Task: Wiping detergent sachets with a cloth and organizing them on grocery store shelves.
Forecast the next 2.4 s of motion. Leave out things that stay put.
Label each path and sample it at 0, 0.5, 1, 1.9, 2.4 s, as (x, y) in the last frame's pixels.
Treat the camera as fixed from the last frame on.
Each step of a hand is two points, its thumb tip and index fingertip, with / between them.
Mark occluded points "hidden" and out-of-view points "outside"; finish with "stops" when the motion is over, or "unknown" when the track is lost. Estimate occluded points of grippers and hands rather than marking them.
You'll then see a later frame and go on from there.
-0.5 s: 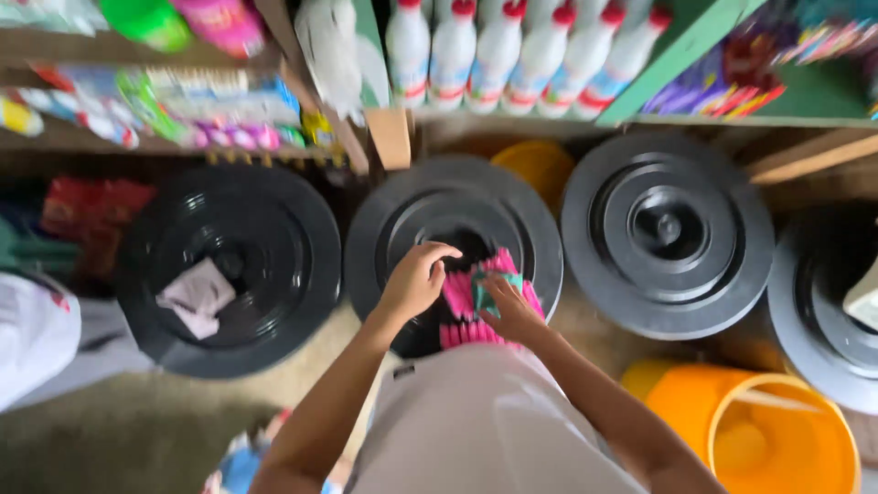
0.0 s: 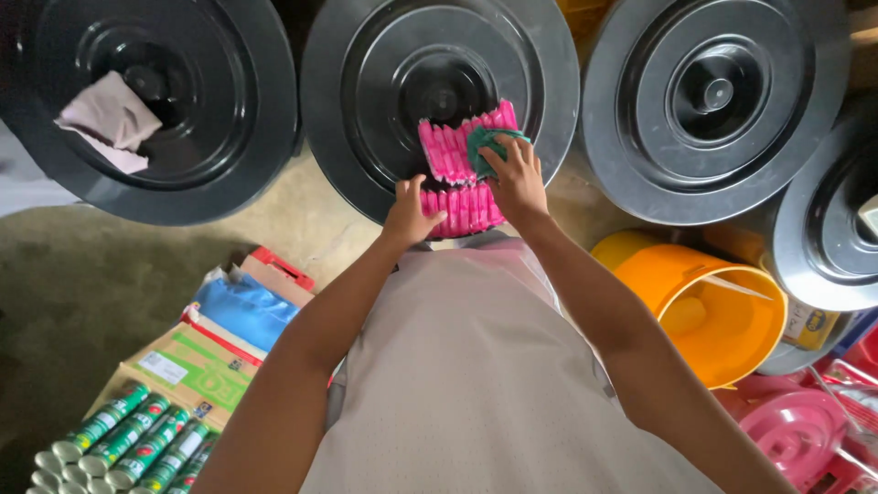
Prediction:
green cloth: (491, 148) (547, 151) (508, 147) (572, 124) (580, 142)
pink detergent sachet: (427, 213) (416, 197) (504, 130) (520, 160) (523, 156)
left hand: (442, 213)/(423, 178) (423, 196)/(410, 167) (491, 120)/(516, 90) (504, 130)/(535, 100) (516, 124)/(547, 91)
right hand: (492, 181)/(485, 149) (588, 136)/(551, 124) (495, 170)/(505, 146) (541, 134)/(563, 118) (549, 157)/(573, 132)

